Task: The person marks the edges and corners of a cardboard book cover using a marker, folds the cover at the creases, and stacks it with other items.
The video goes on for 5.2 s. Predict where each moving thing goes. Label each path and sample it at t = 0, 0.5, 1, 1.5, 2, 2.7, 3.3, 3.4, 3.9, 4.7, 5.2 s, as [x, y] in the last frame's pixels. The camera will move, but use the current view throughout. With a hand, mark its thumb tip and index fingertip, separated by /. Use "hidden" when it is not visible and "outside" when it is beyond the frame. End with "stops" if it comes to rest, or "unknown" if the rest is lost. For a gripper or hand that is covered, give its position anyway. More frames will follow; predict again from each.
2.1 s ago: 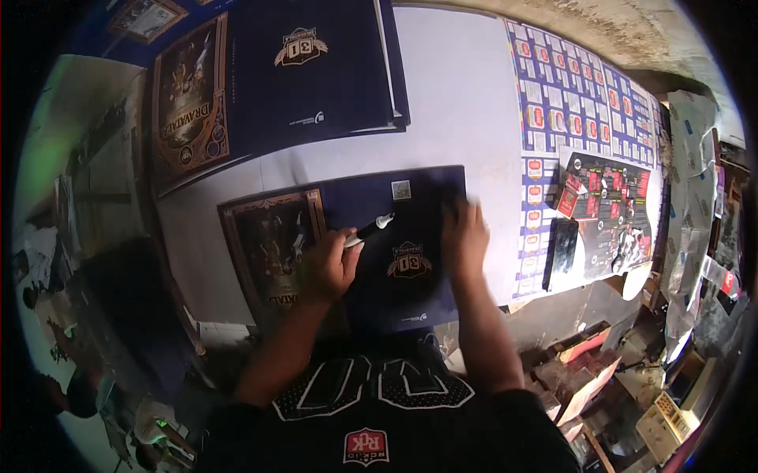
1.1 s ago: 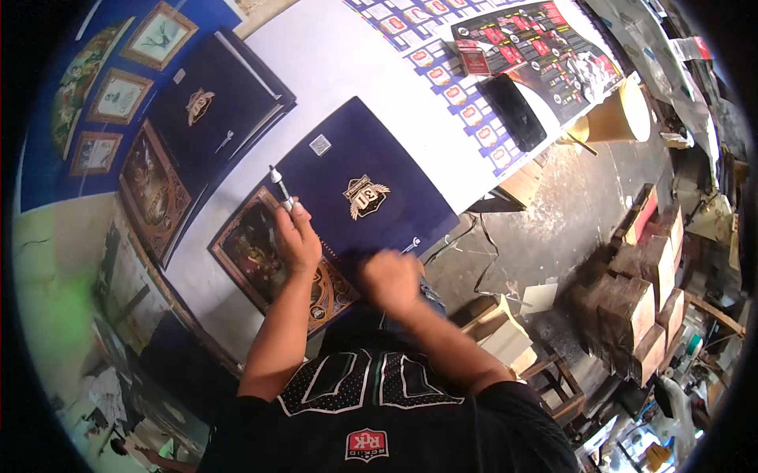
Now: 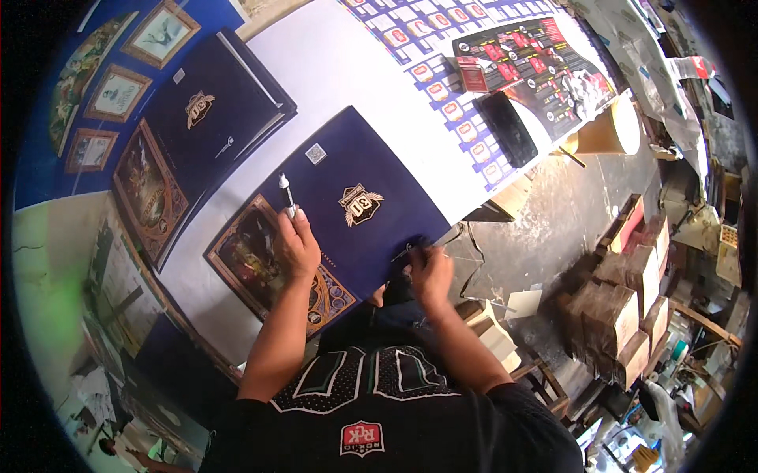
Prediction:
navy cardboard book cover: [326, 227] [317, 232] [310, 235] [313, 235] [328, 241] [336, 248] [320, 225] [323, 224] [327, 221] [310, 223] [319, 222]
black and white marker: [289, 199] [265, 193] [227, 266] [222, 271] [218, 330] [252, 260] [226, 228] [228, 223] [232, 223] [239, 254] [238, 227]
black cloth: [415, 251] [417, 202] [368, 149] [350, 106] [230, 255] [297, 253] [358, 251] [432, 181] [386, 182] [324, 108] [358, 101]
left hand: [300, 209]/[296, 207] [281, 210]/[285, 209] [235, 269]/[239, 260] [232, 274]/[235, 265] [227, 331]/[229, 319] [261, 272]/[263, 266] [240, 243]/[239, 239] [240, 241]/[240, 237] [238, 246]/[240, 242] [245, 257]/[243, 250] [247, 241]/[242, 234]
right hand: [411, 251]/[421, 253] [409, 199]/[423, 196] [359, 156]/[366, 153] [348, 127]/[355, 114] [241, 250]/[235, 240] [394, 304]/[398, 294] [374, 248]/[377, 243] [412, 203]/[418, 199] [375, 202]/[374, 187] [324, 123]/[330, 105] [358, 98]/[372, 84]

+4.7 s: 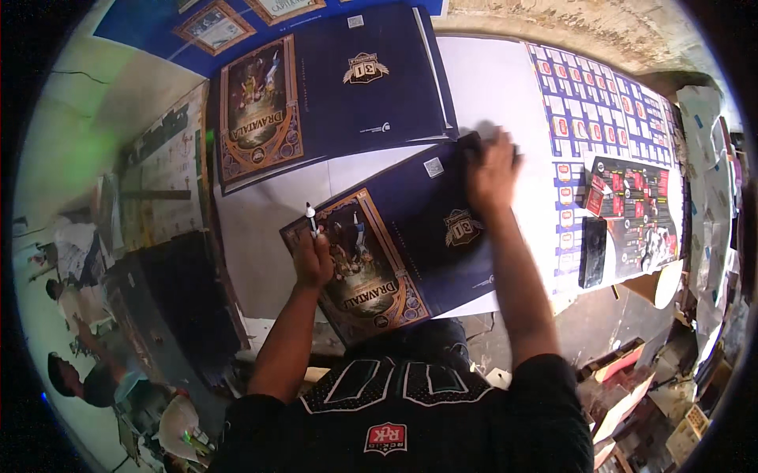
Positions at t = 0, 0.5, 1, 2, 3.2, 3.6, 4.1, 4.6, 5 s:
navy cardboard book cover: [403, 240] [410, 236] [377, 332] [411, 241] [385, 260] [356, 266] [317, 287] [344, 267] [360, 270]
black and white marker: [314, 225] [329, 201] [191, 312] [271, 227] [283, 239] [282, 266] [247, 320] [373, 306] [465, 327]
black cloth: [476, 153] [503, 161] [601, 333] [536, 228] [538, 170] stops
left hand: [319, 232]/[319, 223] [332, 220]/[328, 209] [201, 313]/[210, 288] [282, 249]/[293, 246] [290, 261]/[298, 256] [288, 285]/[305, 277] [250, 336]/[278, 324] [364, 329]/[367, 325] [433, 311]/[427, 293]
right hand: [464, 162]/[476, 149] [500, 157]/[515, 151] [589, 320]/[608, 295] [522, 230]/[527, 208] [477, 322]/[478, 319] [407, 340]/[418, 347] [341, 358]/[341, 376] [482, 257]/[513, 251] [454, 324]/[468, 320]

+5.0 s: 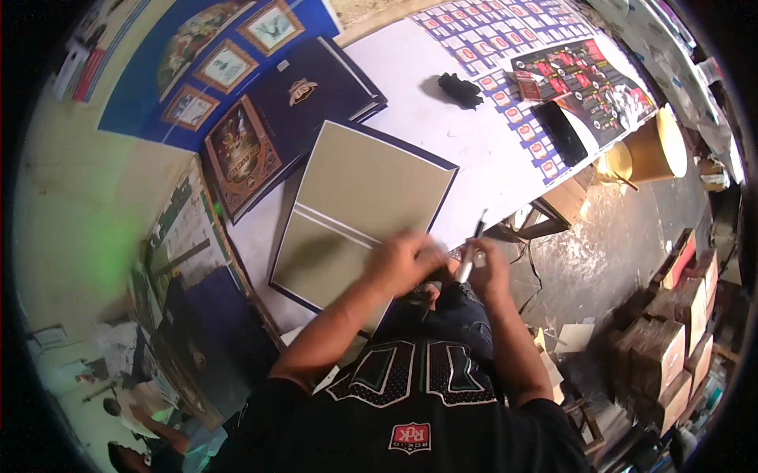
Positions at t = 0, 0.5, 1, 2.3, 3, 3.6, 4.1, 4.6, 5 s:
navy cardboard book cover: [349, 231] [381, 238] [394, 208] [395, 200] stops
black and white marker: [471, 248] [498, 221] [481, 222] [474, 220] [477, 222] [479, 219] [474, 221] stops
left hand: [429, 241]/[419, 231] [437, 226]/[434, 209] [443, 203]/[446, 185] stops
right hand: [462, 252]/[468, 238] [491, 220]/[499, 210] [470, 218]/[482, 209] [463, 218]/[472, 208] [468, 220]/[476, 209] [469, 218]/[478, 209] [465, 217]/[474, 210] stops

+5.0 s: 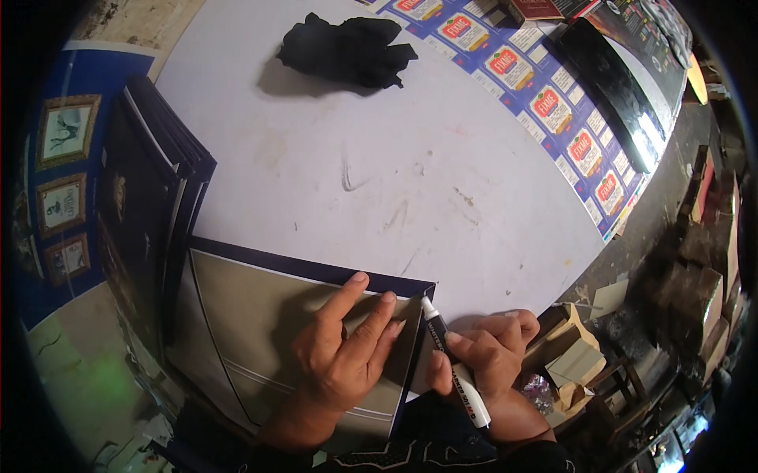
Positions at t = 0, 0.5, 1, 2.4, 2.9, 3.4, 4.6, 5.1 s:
black and white marker: [455, 361] [481, 367] [461, 356] [460, 354] [460, 350] [447, 351] [461, 353] [459, 354]
right hand: [440, 344]/[457, 336] [443, 366]/[465, 355] [444, 335]/[468, 331] [441, 333]/[471, 334] [433, 346]/[435, 344] [428, 350]/[425, 338] [445, 344]/[453, 332] [443, 344]/[453, 333]

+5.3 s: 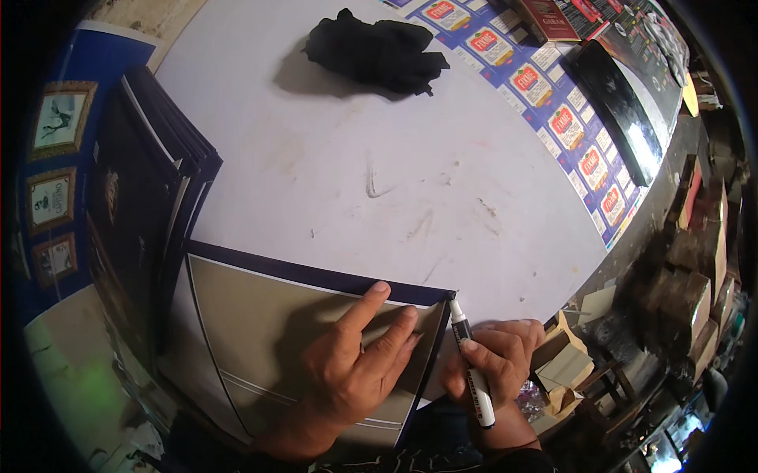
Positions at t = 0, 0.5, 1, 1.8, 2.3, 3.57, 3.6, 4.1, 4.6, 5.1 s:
black and white marker: [471, 361] [462, 381] [436, 393] [432, 405] [432, 401] [447, 404] [448, 404] [449, 405] [468, 408] [464, 409]
left hand: [406, 335]/[410, 306] [410, 350]/[412, 327] [417, 375]/[417, 354] [402, 369]/[410, 360] [400, 362]/[406, 356] [411, 366]/[415, 358] stops
right hand: [447, 354]/[465, 340] [432, 387]/[435, 385] [412, 395]/[403, 401] [420, 398]/[408, 410] [420, 397]/[408, 409] [432, 408]/[423, 414] [432, 408]/[423, 415] [432, 412]/[426, 417] [463, 428]/[465, 399] [449, 427]/[455, 398]

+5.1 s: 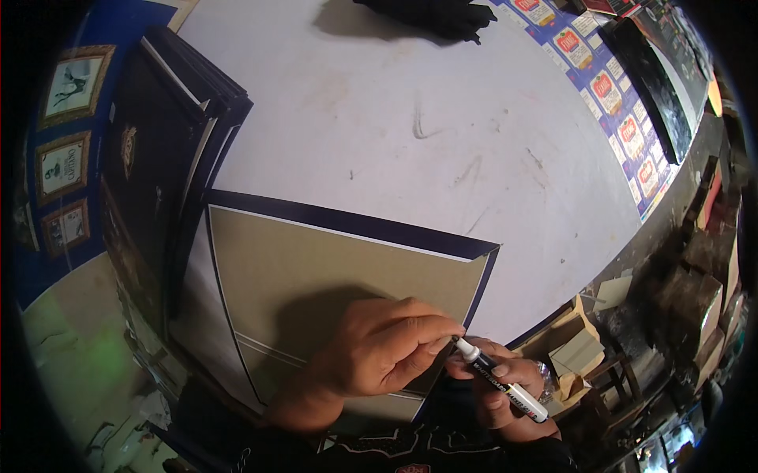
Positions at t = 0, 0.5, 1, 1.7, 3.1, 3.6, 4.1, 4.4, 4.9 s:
black and white marker: [500, 378] [507, 374] [502, 379] [481, 387] [456, 393] [540, 332] [533, 328] stops
left hand: [447, 332]/[452, 325] [444, 330]/[454, 322] [448, 333]/[452, 323] [441, 335]/[450, 323] [436, 372]/[467, 361] [432, 294]/[434, 263] stops
right hand: [482, 399]/[491, 366] [502, 395]/[504, 358] [482, 399]/[489, 367] [449, 403]/[461, 388] [419, 393]/[416, 404] [496, 306]/[533, 288] [494, 294]/[528, 286] [489, 296]/[521, 285] [500, 292]/[530, 283]

